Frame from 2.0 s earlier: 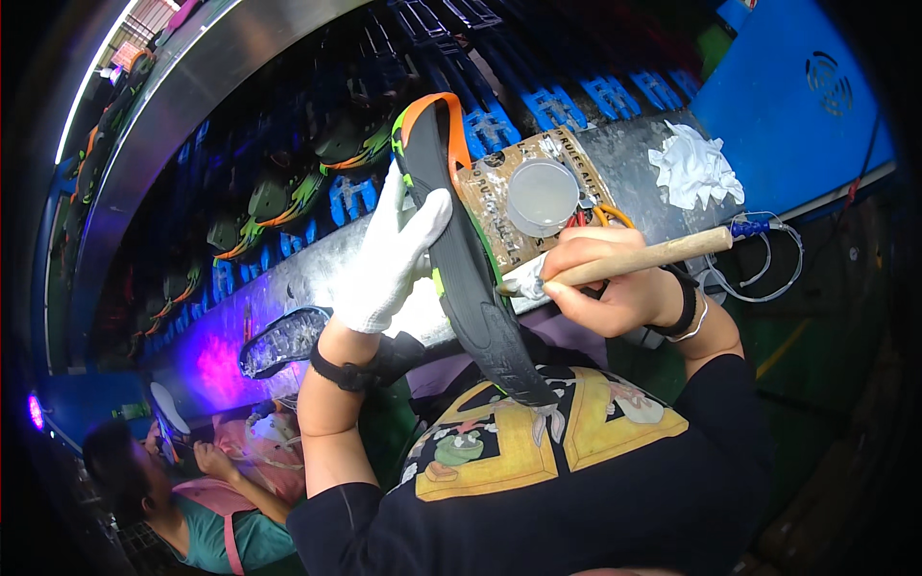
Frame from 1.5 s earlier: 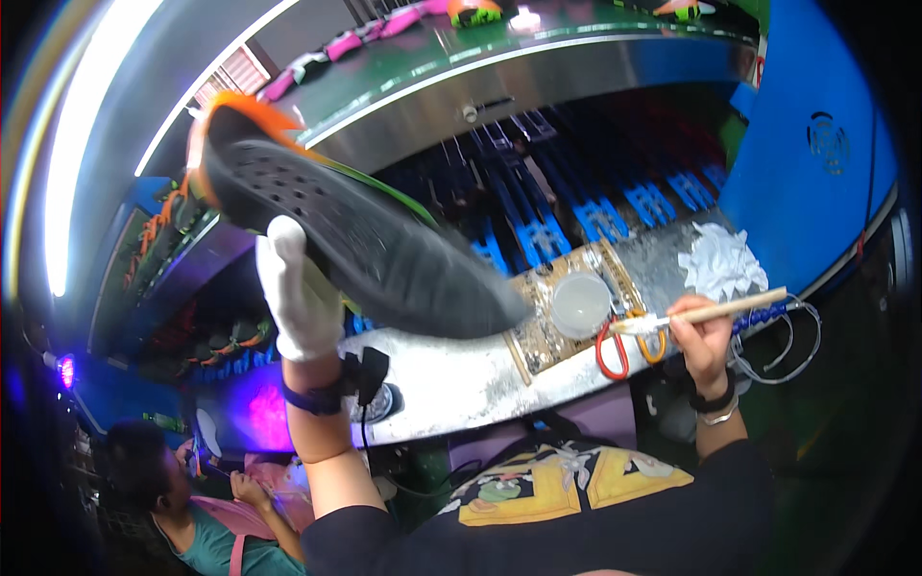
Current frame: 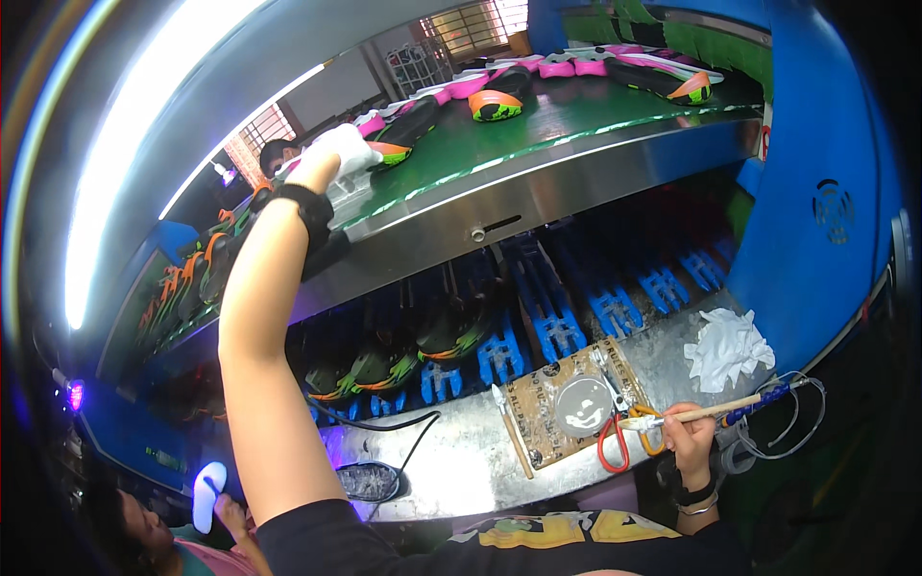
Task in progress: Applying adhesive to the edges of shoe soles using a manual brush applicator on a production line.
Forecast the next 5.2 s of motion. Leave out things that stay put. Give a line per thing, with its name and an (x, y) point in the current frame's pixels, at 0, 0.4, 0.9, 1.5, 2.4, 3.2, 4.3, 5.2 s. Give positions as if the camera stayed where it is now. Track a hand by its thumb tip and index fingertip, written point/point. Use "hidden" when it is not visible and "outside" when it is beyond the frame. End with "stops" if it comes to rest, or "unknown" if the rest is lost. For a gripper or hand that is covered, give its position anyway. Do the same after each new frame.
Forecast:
black sole with orange and green trim: hidden hidden (212, 264) (204, 303) (429, 461) (441, 413) (452, 378) (499, 387)
thin wooden glue brush: (691, 413) (681, 400) (649, 414) (645, 426) (610, 391) (613, 408) (539, 462) (552, 423)
left hand: (377, 157)/(364, 160) (301, 208)/(287, 200) (236, 283)/(216, 284) (225, 300)/(192, 323) (398, 431)/(421, 423) (413, 427)/(453, 397) (464, 398)/(459, 362) (511, 406)/(503, 361)
right hand: (665, 420)/(666, 415) (666, 407)/(666, 404) (645, 413)/(645, 407) (648, 417)/(648, 411) (607, 393)/(608, 390) (614, 407)/(614, 403) (557, 443)/(554, 441) (556, 375)/(553, 372)

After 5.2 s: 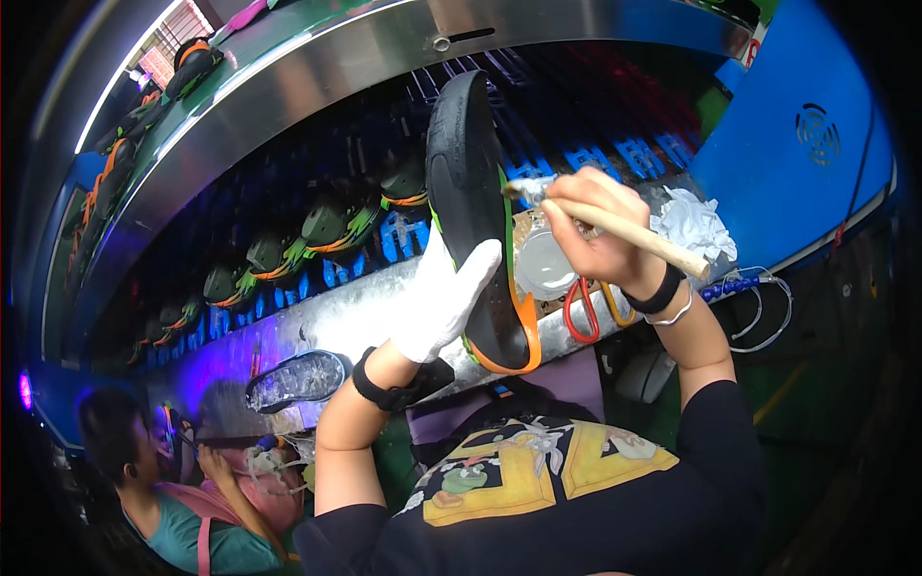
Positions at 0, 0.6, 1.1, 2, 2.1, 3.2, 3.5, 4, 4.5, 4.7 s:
black sole with orange and green trim: (475, 223) (568, 193) hidden hidden hidden hidden hidden hidden hidden hidden
black sole with orange and green trim: hidden hidden hidden (164, 130) (164, 129) (197, 89) (149, 92) (348, 343) (358, 353) (374, 360)
thin wooden glue brush: (608, 223) (734, 288) (731, 291) (632, 235) (632, 235) (632, 235) (632, 235) (632, 235) (632, 235) hidden
thick wooden glue brush: (466, 293) (466, 293) (466, 293) (466, 293) (459, 283) (531, 322) (632, 290) (636, 234) (620, 234) (623, 232)
left hand: (494, 244)/(477, 194) (544, 99)/(594, 114) outside (174, 111)/(169, 136) (171, 108)/(163, 131) (206, 84)/(199, 72) (147, 82)/(167, 74) (296, 330)/(347, 277) (308, 344)/(352, 318) (322, 347)/(367, 323)
right hand: (551, 204)/(551, 198) (686, 280)/(689, 273) (680, 285)/(683, 275) (472, 318)/(449, 293) (468, 321)/(444, 294) (518, 337)/(515, 321) (651, 280)/(611, 266) (598, 246)/(600, 243) (589, 248)/(591, 248) (589, 248)/(591, 246)

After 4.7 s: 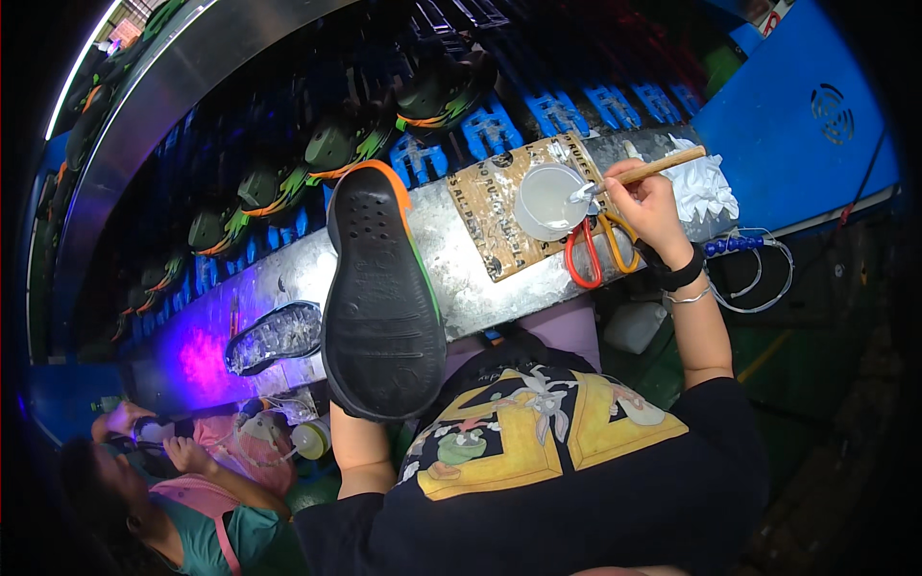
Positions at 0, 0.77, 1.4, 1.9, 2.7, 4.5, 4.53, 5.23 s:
black sole with orange and green trim: (380, 292) (446, 291) (478, 321) (477, 316) (482, 289) (455, 252) (451, 249) hidden
thick wooden glue brush: (638, 171) (639, 181) (603, 170) (599, 166) (593, 192) (590, 165) (601, 167) (690, 255)
left hand: (322, 280)/(373, 252) (407, 268)/(450, 246) (452, 278)/(474, 254) (449, 267)/(459, 242) (449, 250)/(463, 221) (428, 221)/(435, 181) (421, 218)/(430, 179) outside
right hand: (604, 183)/(605, 182) (606, 185)/(598, 172) (556, 185)/(554, 173) (549, 183)/(544, 172) (537, 197)/(535, 186) (538, 179)/(536, 170) (549, 182)/(547, 172) (670, 253)/(671, 240)

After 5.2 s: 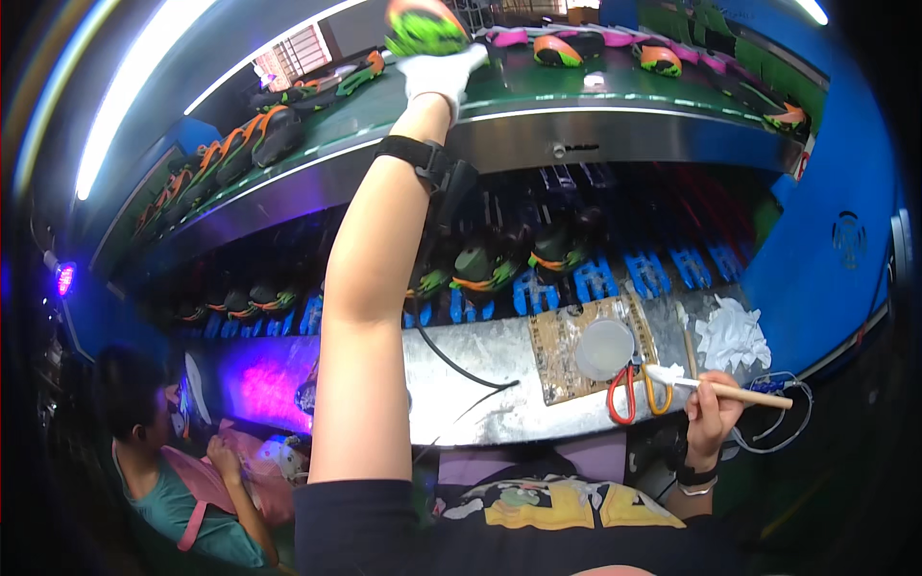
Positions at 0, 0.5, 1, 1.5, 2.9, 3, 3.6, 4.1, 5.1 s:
black sole with orange and green trim: (428, 29) (467, 68) (466, 56) (464, 52) (459, 31) (459, 31) (459, 31) (459, 31) hidden
black sole with orange and green trim: (277, 137) (277, 137) (277, 137) (277, 137) (277, 137) (277, 137) (267, 133) (387, 354) (432, 74)
thick wooden glue brush: (717, 389) (708, 375) (726, 351) (728, 345) (719, 349) (718, 349) (721, 352) (711, 342) (710, 362)
left hand: (492, 50)/(433, 52) (479, 80)/(407, 54) (443, 48)/(399, 18) (447, 71)/(402, 36) (254, 201)/(188, 199) (252, 202)/(184, 217) (243, 150)/(229, 148) (319, 322)/(384, 298) (424, 20)/(485, 40)
right hand: (702, 386)/(704, 378) (689, 374)/(691, 365) (706, 348)/(707, 343) (710, 340)/(710, 336) (702, 347)/(701, 341) (702, 347)/(701, 341) (702, 350)/(703, 342) (685, 343)/(686, 336) (675, 362)/(677, 352)

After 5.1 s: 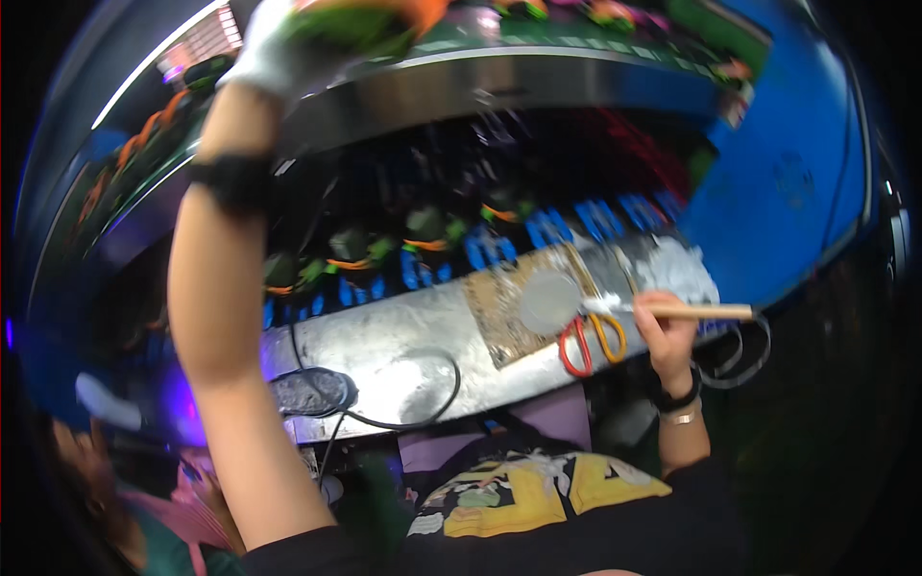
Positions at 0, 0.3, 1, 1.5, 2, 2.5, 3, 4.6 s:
black sole with orange and green trim: (360, 22) (441, 266) (407, 320) (428, 240) (433, 250) (467, 264) (484, 269) outside
thick wooden glue brush: (670, 310) (639, 298) (623, 290) (614, 308) (597, 322) (607, 311) (610, 301) (692, 329)
left hand: outside (419, 302)/(428, 255) (375, 352)/(402, 313) (468, 307)/(443, 245) (475, 303)/(444, 235) (471, 260)/(460, 226) (501, 270)/(488, 233) outside
right hand: (634, 311)/(635, 302) (602, 301)/(602, 296) (589, 298)/(590, 294) (570, 327)/(567, 315) (560, 346)/(554, 340) (564, 325)/(560, 321) (561, 303)/(559, 302) (672, 336)/(670, 326)

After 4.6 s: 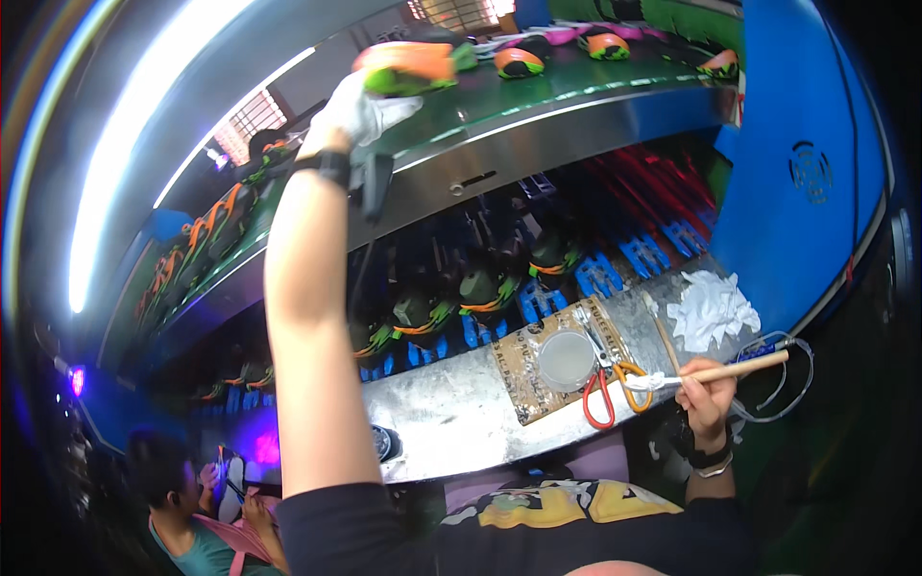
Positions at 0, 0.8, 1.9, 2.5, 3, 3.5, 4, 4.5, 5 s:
black sole with orange and green trim: (413, 63) (457, 86) (457, 86) hidden hidden hidden hidden hidden hidden
black sole with orange and green trim: hidden (310, 137) (327, 173) (415, 406) (431, 430) (475, 449) (478, 454) (490, 444) (482, 423)
thick wooden glue brush: (709, 373) (700, 346) (678, 353) (622, 338) (624, 335) (580, 329) (573, 324) (572, 350) (557, 347)
left hand: (380, 78)/(378, 72) (285, 166)/(289, 158) (321, 159)/(323, 162) (385, 383)/(431, 364) (392, 400)/(426, 386) (461, 382)/(484, 368) (464, 391)/(483, 378) (458, 402)/(473, 387) (466, 394)/(478, 371)
right hand: (687, 383)/(686, 373) (680, 349)/(680, 345) (660, 359)/(660, 347) (596, 351)/(596, 347) (595, 346)/(595, 342) (546, 344)/(541, 336) (536, 341)/(532, 332) (539, 374)/(534, 368) (520, 354)/(519, 350)

